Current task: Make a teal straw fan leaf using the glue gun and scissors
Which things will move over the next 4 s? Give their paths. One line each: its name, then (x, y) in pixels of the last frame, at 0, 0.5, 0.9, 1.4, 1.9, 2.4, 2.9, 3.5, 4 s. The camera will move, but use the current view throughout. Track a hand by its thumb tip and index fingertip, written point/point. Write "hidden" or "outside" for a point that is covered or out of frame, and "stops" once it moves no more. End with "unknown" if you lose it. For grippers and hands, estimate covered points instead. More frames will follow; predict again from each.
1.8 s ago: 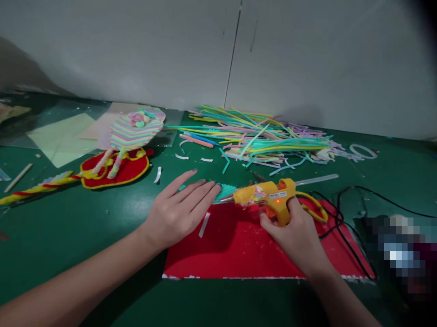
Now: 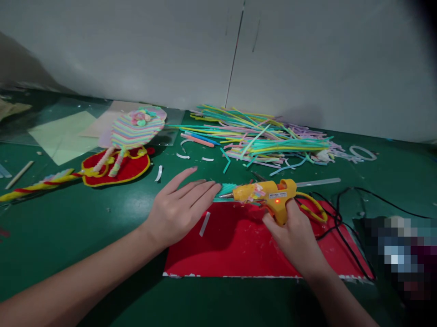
yellow hot glue gun: (271, 194) (276, 193) (280, 192) (284, 190) (285, 188) (296, 184) (302, 190) stops
teal fan-shaped leaf: (222, 191) (222, 191) (222, 191) (222, 191) (222, 191) (222, 191) (232, 199) (232, 205) (232, 208)
short teal pipe cleaner: (232, 201) (232, 201) (232, 201) (232, 201) (232, 201) (232, 201) (245, 214) stops
left hand: (209, 198)/(222, 190) (209, 198)/(222, 190) (208, 197)/(220, 188) (206, 195)/(219, 186) (208, 195)/(220, 186) (211, 199)/(224, 190) (214, 207)/(229, 198) (216, 209)/(229, 203) (228, 226)/(231, 210)
right hand: (267, 212)/(271, 207) (271, 210)/(277, 209) (274, 208)/(279, 206) (276, 206)/(280, 202) (278, 204)/(281, 199) (287, 191)/(301, 194) (250, 214)/(248, 206) (255, 216)/(250, 214) (255, 213)/(249, 214)

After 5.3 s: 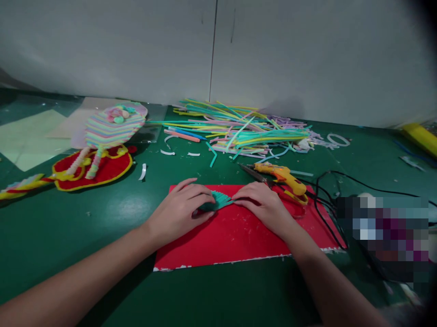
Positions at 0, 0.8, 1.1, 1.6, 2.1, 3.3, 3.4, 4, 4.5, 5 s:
teal fan-shaped leaf: (218, 200) (217, 200) (218, 200) (218, 200) (215, 201) (209, 200) stops
left hand: (213, 210)/(215, 205) (204, 206)/(215, 204) (204, 207)/(215, 205) (205, 206)/(215, 205) (200, 198)/(211, 195) (216, 263)/(210, 214) (216, 263)/(208, 214) (215, 262)/(208, 211) (206, 249)/(209, 208) (158, 185)/(169, 176)

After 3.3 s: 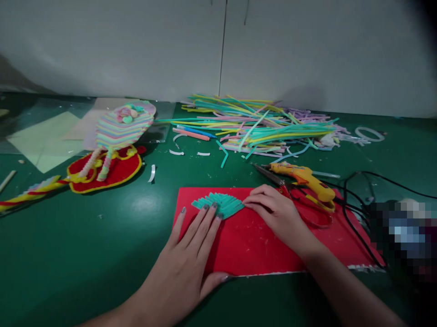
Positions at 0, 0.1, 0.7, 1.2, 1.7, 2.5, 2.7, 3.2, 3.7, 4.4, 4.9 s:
left hand: (230, 275)/(222, 221) (229, 275)/(220, 220) (229, 273)/(220, 217) (219, 260)/(222, 216) (167, 189)/(178, 179) (192, 207)/(185, 178) (191, 209)/(186, 186) (188, 211)/(194, 220) (211, 238)/(228, 227) stops
right hand: (249, 203)/(242, 204) (249, 203)/(242, 204) (249, 203)/(242, 205) (249, 203)/(241, 205) (249, 203)/(242, 204) (249, 202)/(242, 205) (248, 202)/(243, 204) (248, 203)/(242, 204) (249, 202)/(243, 204) (250, 206)/(241, 205) (230, 218)/(226, 214)

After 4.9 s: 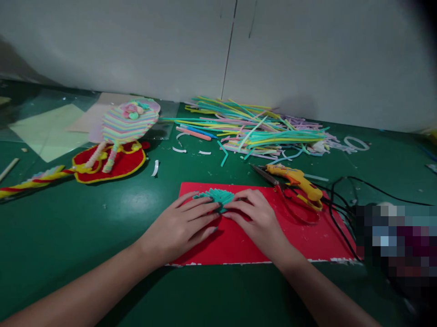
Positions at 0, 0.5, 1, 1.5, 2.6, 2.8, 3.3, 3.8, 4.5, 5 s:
left hand: (212, 228)/(224, 219) (213, 225)/(221, 217) (208, 222)/(218, 215) (201, 212)/(214, 208) (176, 175)/(172, 177) (173, 172)/(173, 176) (166, 168)/(173, 177) (166, 167)/(173, 177) (166, 165)/(175, 177) (235, 157)/(237, 148)
right hand: (229, 212)/(225, 208) (228, 204)/(227, 207) (283, 176)/(271, 184) (280, 177)/(279, 185) (307, 172)/(302, 178) (315, 172)/(307, 178) (303, 176)/(297, 181) (271, 146)/(267, 146) (260, 143)/(257, 144) (262, 144)/(258, 145)

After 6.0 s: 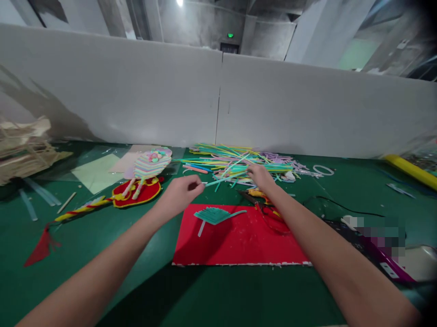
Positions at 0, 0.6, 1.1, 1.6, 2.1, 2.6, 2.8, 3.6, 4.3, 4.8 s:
yellow hot glue gun: (258, 193) (258, 193) (258, 193) (258, 193) (258, 193) (258, 193) (258, 193) (258, 193) (281, 179) (261, 185)
long teal pipe cleaner: (236, 176) (197, 184) (265, 218) (256, 195) (236, 215) (229, 234) stops
left hand: (202, 185)/(200, 193) (142, 222)/(139, 235) (202, 242)/(200, 251) (217, 236)/(212, 243) (216, 249)/(214, 256) (219, 246)/(222, 229) (219, 244)/(222, 228) (210, 239)/(220, 234) (216, 242)/(223, 240) (213, 213)/(214, 203)
right hand: (248, 173)/(245, 173) (252, 173)/(247, 169) (245, 221)/(235, 225) (253, 194)/(245, 200) (248, 225)/(242, 222) (243, 243)/(237, 241) (241, 245)/(235, 241) (256, 223)/(253, 216) (282, 183)/(286, 184) (249, 197)/(264, 190)

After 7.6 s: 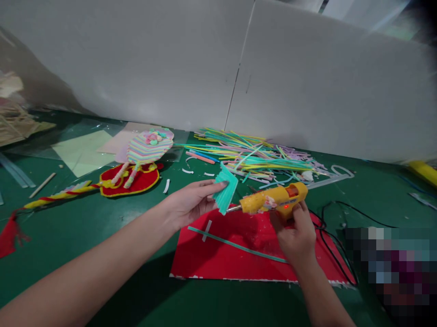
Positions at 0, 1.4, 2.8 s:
yellow hot glue gun: (280, 201) (287, 196) (296, 193)
left hand: (225, 185)/(223, 184) (228, 188)/(231, 187) (229, 191)/(231, 188)
right hand: (272, 210)/(275, 202) (278, 206)/(282, 203) (283, 204)/(290, 198)

